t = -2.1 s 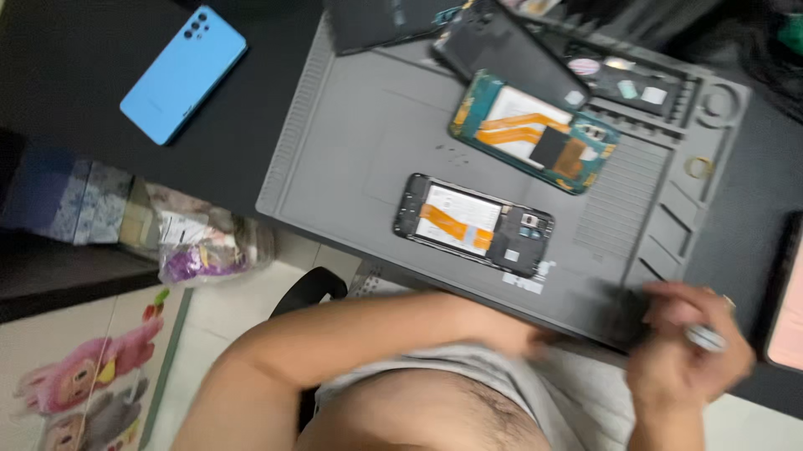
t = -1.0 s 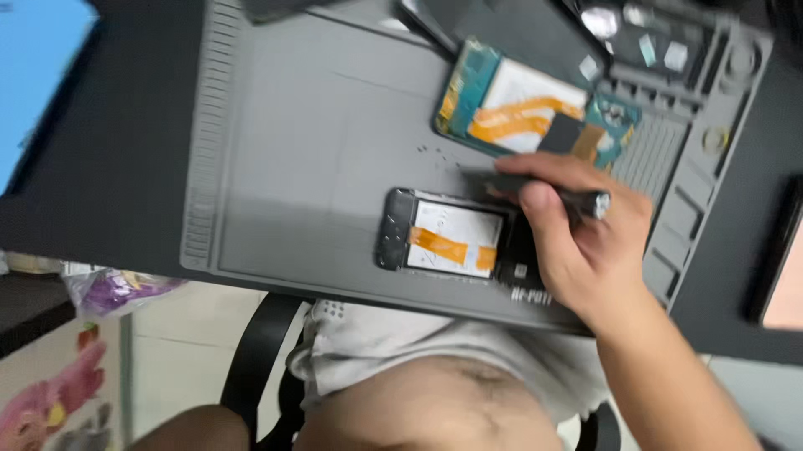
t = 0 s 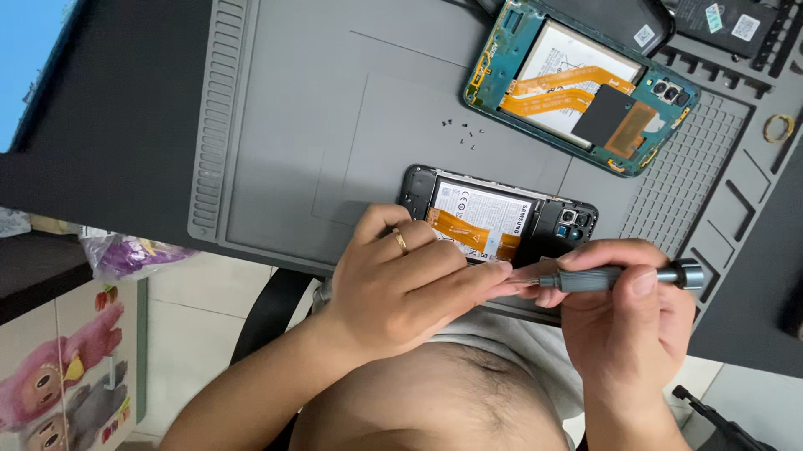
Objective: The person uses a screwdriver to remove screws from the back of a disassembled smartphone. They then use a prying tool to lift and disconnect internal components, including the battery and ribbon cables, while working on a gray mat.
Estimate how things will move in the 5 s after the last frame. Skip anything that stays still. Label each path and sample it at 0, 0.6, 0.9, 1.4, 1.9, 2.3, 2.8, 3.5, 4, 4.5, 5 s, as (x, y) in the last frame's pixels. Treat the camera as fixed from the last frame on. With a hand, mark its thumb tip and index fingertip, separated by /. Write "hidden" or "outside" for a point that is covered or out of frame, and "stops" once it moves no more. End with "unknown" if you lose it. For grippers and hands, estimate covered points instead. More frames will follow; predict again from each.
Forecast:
gray precision screwdriver: (609, 278) (607, 289) (692, 297) (745, 280) (669, 255) (668, 255) hidden hidden hidden (690, 233) (589, 166)
left hand: (517, 276)/(504, 266) (510, 272)/(498, 269) (537, 318)/(507, 248) (552, 293)/(538, 254) (559, 284)/(547, 228) (559, 286)/(548, 232) (548, 284)/(538, 245) (552, 287)/(545, 236) stops
right hand: (638, 276)/(576, 272) (632, 288)/(573, 271) (728, 298)/(656, 276) (774, 287)/(712, 255) (667, 251)/(632, 222) (623, 240)/(618, 213) (619, 221)/(618, 228) (607, 232)/(627, 272) (628, 257)/(622, 264) (642, 214)/(660, 202) (566, 156)/(570, 144)

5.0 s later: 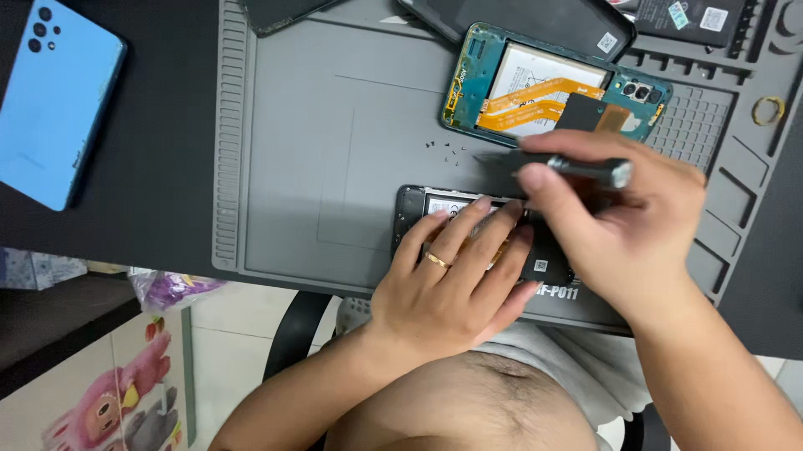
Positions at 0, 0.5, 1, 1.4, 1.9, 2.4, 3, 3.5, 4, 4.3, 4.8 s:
gray precision screwdriver: (557, 165) (615, 200) (620, 283) (618, 287) (621, 287) (619, 291) (617, 289) (673, 232) (648, 227) hidden hidden
left hand: (539, 280)/(523, 233) (525, 289)/(510, 283) (537, 278)/(521, 263) (521, 270)/(517, 273) (519, 270)/(515, 272) (530, 280)/(527, 280) (535, 276)/(520, 278) (545, 284)/(524, 248) (536, 284)/(520, 252) (418, 256)/(396, 214) (397, 238)/(390, 214)
right hand: (534, 158)/(537, 146) (585, 203)/(582, 183) (623, 301)/(585, 266) (613, 305)/(584, 268) (611, 302)/(587, 268) (616, 302)/(586, 274) (615, 307)/(587, 273) (664, 235)/(652, 215) (628, 229)/(625, 211) (625, 236)/(624, 193) (620, 229)/(603, 242)

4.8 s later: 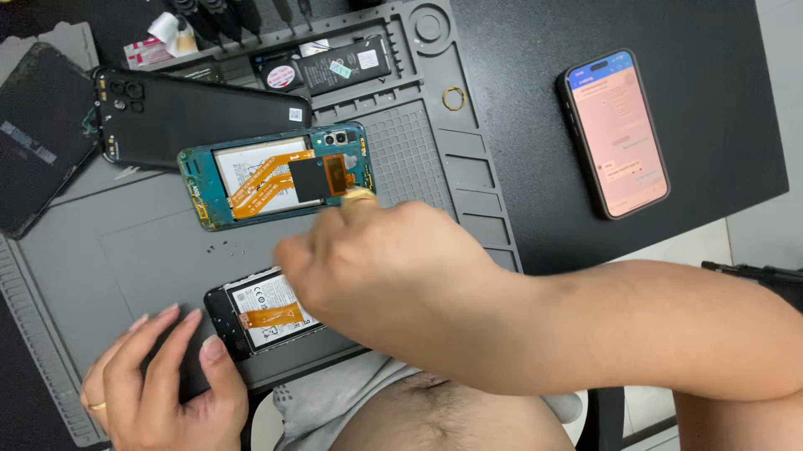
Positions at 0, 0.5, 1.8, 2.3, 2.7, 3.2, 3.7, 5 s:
gray precision screwdriver: hidden hidden (357, 245) (277, 244) (345, 262) (411, 280) (414, 287) (433, 230)
left hand: (201, 334)/(195, 315) (190, 342)/(187, 319) (191, 342)/(190, 319) (182, 345)/(179, 327) (255, 340)/(217, 326) (349, 312)/(328, 312) (347, 306)/(336, 310) (221, 329)/(218, 313)
right hand: (356, 241)/(343, 260) (339, 255)/(383, 248) (325, 263)/(335, 241) (263, 248)/(261, 241) (323, 267)/(337, 246) (406, 290)/(405, 273) (404, 299)/(400, 281) (417, 241)/(421, 220)

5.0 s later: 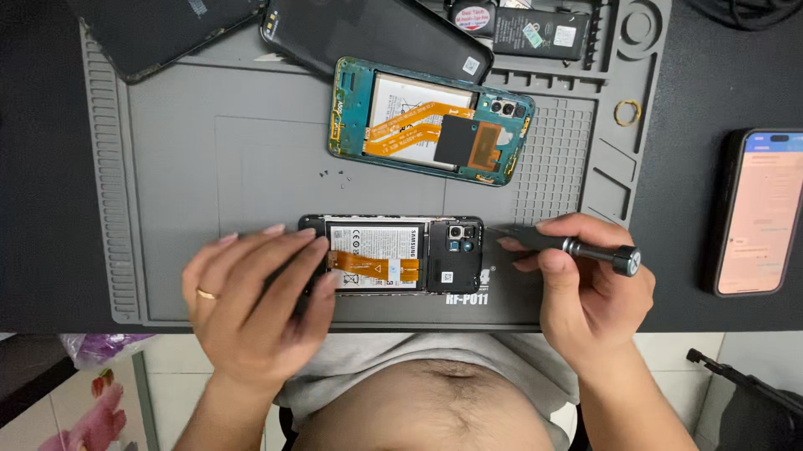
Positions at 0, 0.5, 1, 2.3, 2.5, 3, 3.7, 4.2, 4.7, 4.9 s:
gray precision screwdriver: (571, 247) (553, 254) hidden hidden hidden hidden outside (779, 340) (769, 332) (779, 334)
left hand: (325, 264)/(324, 247) (323, 270)/(324, 251) (320, 279)/(323, 258) (327, 277)/(331, 261) (328, 280)/(332, 260) (323, 277)/(332, 261) (336, 281)/(337, 259) (320, 262)/(325, 250) stops
right hand: (555, 252)/(552, 230) (511, 250)/(515, 232) (508, 230)/(549, 231) (464, 237)/(506, 260) (505, 256)/(509, 266) (520, 254)/(536, 253) outside (777, 316)/(771, 287) (773, 311)/(762, 282) (774, 308)/(763, 280)

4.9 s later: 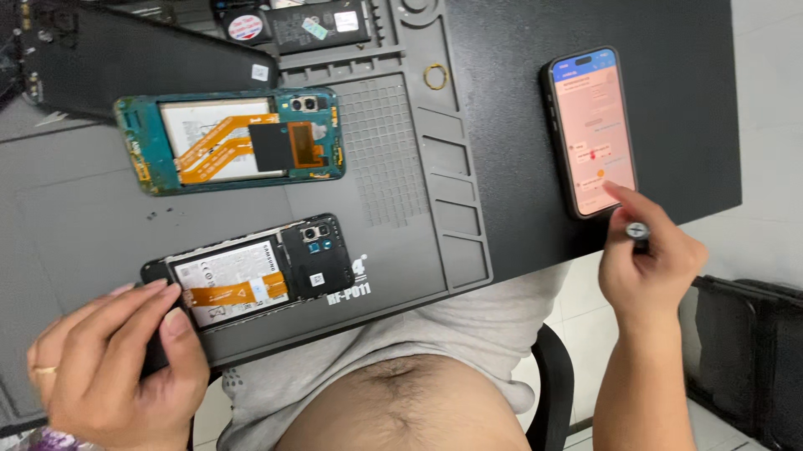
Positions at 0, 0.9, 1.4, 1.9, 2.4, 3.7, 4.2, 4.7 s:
gray precision screwdriver: (637, 234) (464, 267) (646, 172) (670, 165) (643, 144) (504, 237) (260, 196) (220, 216)
left hand: (164, 305)/(174, 290) (165, 309)/(179, 294) (169, 317)/(182, 298) (170, 314)/(182, 297) (171, 310)/(181, 295) (161, 311)/(174, 292) (156, 335)/(162, 315) (127, 351)/(145, 331)
right hand: (628, 212)/(612, 189) (467, 242)/(418, 207) (637, 183)/(607, 157) (659, 165)/(625, 121) (636, 153)/(605, 100) (480, 221)/(415, 231) (222, 200)/(222, 180) (199, 218)/(200, 200)

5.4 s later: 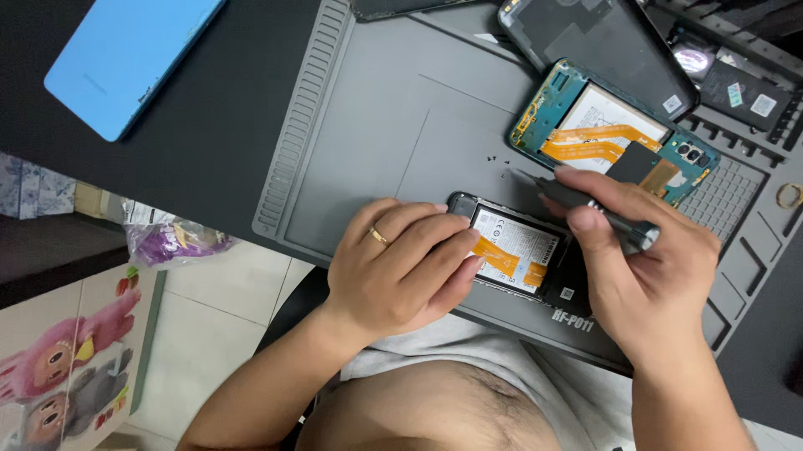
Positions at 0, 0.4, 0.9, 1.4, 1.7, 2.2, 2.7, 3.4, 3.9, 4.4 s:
gray precision screwdriver: (590, 208) (593, 294) (580, 295) (580, 296) (573, 292) (566, 297) (688, 340) (701, 332) (696, 325) (693, 326)
left hand: (475, 256)/(472, 239) (495, 253)/(474, 238) (480, 248)/(478, 255) (473, 250)/(475, 258) (481, 256)/(476, 260) (488, 253)/(483, 259) (491, 284)/(490, 247) (482, 266)/(486, 241) stops
right hand: (580, 204)/(566, 182) (600, 297)/(562, 264) (586, 301)/(548, 268) (586, 299)/(548, 270) (577, 299)/(537, 267) (560, 301)/(528, 264) (705, 348)/(646, 312) (722, 337)/(681, 305) (704, 328)/(670, 299) (692, 324)/(665, 297)

